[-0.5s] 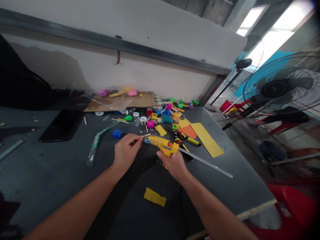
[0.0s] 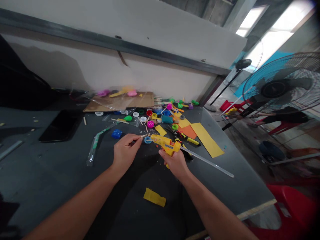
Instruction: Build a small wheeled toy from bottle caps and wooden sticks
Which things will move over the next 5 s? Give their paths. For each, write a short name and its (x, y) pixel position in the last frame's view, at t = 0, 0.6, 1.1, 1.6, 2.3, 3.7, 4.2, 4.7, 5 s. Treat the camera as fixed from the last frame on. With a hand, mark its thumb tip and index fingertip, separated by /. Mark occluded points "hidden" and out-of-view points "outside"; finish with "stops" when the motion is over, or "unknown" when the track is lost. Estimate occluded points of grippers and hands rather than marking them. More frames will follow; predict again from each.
yellow hot glue gun: (167, 145) (169, 144) (165, 147) (168, 145) (170, 144) (195, 130) (210, 140) stops
short wooden stick: (145, 136) (145, 136) (145, 136) (145, 136) (146, 136) (138, 131) stops
left hand: (141, 138)/(142, 140) (140, 138)/(142, 140) (142, 139)/(142, 141) (141, 139)/(142, 140) (141, 138)/(142, 140) (137, 133)/(136, 133) (136, 133)/(136, 133) (137, 134)/(136, 134) (138, 135)/(138, 134)
right hand: (160, 150)/(160, 153) (161, 150)/(161, 151) (157, 152)/(156, 152) (160, 151)/(159, 151) (161, 150)/(163, 152) (197, 138)/(192, 133) (215, 141)/(214, 141) (214, 138)/(215, 142) (181, 135)/(179, 135)

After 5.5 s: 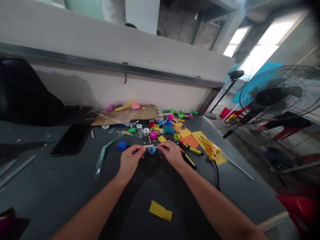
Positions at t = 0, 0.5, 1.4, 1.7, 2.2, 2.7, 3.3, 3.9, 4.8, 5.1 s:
short wooden stick: (148, 146) (154, 153) stops
left hand: (146, 149)/(145, 150) (152, 154)/(150, 155) (151, 154)/(149, 156) (151, 154)/(149, 156) (151, 154)/(150, 157) (151, 153)/(149, 155) (149, 149)/(148, 143) (151, 152)/(150, 151) (152, 151)/(152, 152) (152, 152)/(151, 155)
right hand: (159, 147)/(158, 148) (158, 149)/(159, 151) (157, 151)/(159, 153) (157, 151)/(159, 153) (157, 151)/(158, 153) (156, 155)/(156, 147) (157, 152)/(158, 149) stops

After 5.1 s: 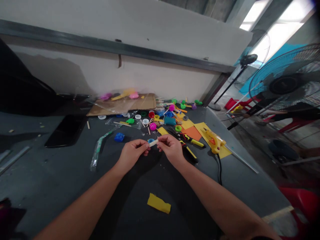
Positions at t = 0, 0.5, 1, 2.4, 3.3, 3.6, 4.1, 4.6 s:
left hand: (150, 145)/(150, 147) (150, 146)/(150, 147) (150, 146)/(150, 147) (149, 145)/(150, 141) (148, 144)/(150, 140) (146, 142)/(147, 142) (148, 143)/(149, 145) (148, 143)/(148, 145)

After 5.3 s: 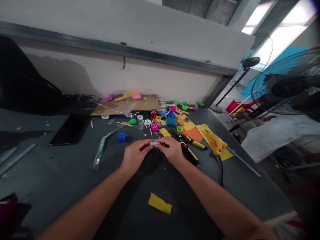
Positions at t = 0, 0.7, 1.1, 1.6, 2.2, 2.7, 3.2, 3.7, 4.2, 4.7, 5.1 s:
left hand: (151, 146)/(153, 141) (150, 145)/(152, 143) (150, 145)/(153, 144) (151, 144)/(152, 141) (150, 143)/(151, 140) (149, 141)/(151, 139) (153, 146)/(154, 148) (154, 146)/(155, 150) stops

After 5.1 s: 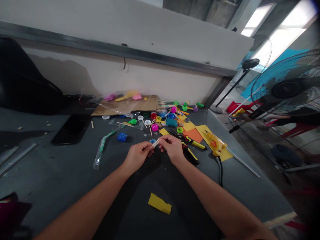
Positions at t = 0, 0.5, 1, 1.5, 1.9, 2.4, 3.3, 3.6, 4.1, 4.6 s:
left hand: (154, 146)/(155, 151) (154, 145)/(154, 149) (152, 144)/(152, 148) (153, 143)/(152, 148) (154, 145)/(152, 149) (154, 145)/(153, 150) (154, 147)/(155, 152) (153, 145)/(154, 149) (150, 147)/(156, 139) (152, 147)/(155, 146)
right hand: (159, 139)/(159, 140) (160, 138)/(159, 138) (159, 141)/(157, 137) (160, 142)/(158, 139) (161, 141)/(156, 140) (161, 141)/(156, 140) (159, 141)/(155, 142) (161, 136)/(157, 137) (155, 146)/(153, 147) (153, 149)/(152, 149)

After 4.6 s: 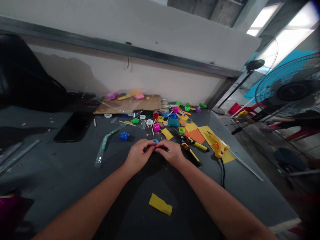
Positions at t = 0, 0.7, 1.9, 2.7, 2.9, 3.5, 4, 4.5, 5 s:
left hand: (153, 146)/(157, 146) (153, 145)/(154, 145) (157, 147)/(154, 147) (154, 145)/(155, 143) (153, 144)/(154, 141) (152, 143)/(154, 140) (151, 143)/(152, 138) (151, 146)/(155, 142) (152, 146)/(155, 145)
right hand: (155, 149)/(154, 148) (155, 148)/(154, 147) (157, 150)/(157, 148) (159, 144)/(161, 140) (158, 145)/(160, 142) (158, 146)/(160, 142) (158, 145)/(160, 141) (160, 141)/(160, 138) (157, 147)/(155, 144)

